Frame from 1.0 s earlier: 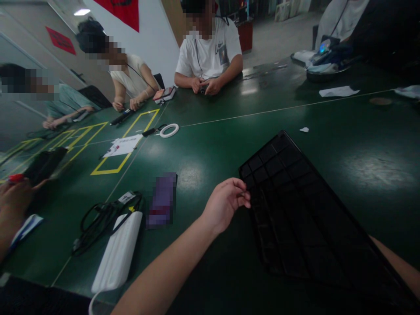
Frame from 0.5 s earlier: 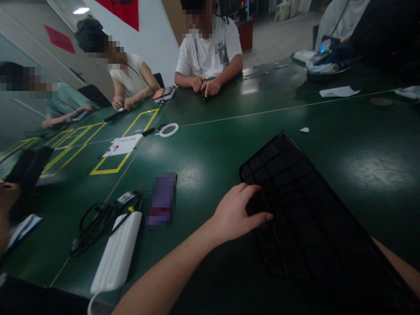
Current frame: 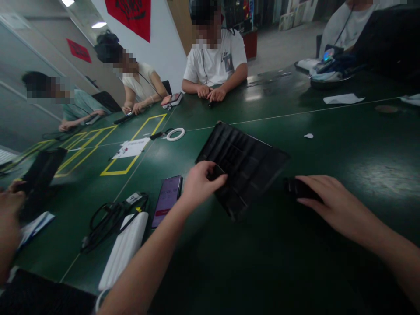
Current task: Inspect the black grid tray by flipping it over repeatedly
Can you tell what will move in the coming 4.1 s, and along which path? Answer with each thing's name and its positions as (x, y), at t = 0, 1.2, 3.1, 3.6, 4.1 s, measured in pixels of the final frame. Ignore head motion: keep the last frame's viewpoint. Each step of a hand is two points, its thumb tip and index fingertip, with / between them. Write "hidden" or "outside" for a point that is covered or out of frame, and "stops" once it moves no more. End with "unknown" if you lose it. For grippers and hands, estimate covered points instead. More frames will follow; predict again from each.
black grid tray: (241, 168) (184, 152) (301, 217) (295, 218) (292, 217)
left hand: (224, 175)/(216, 168) (161, 174)/(161, 172) (283, 230)/(275, 188) stops

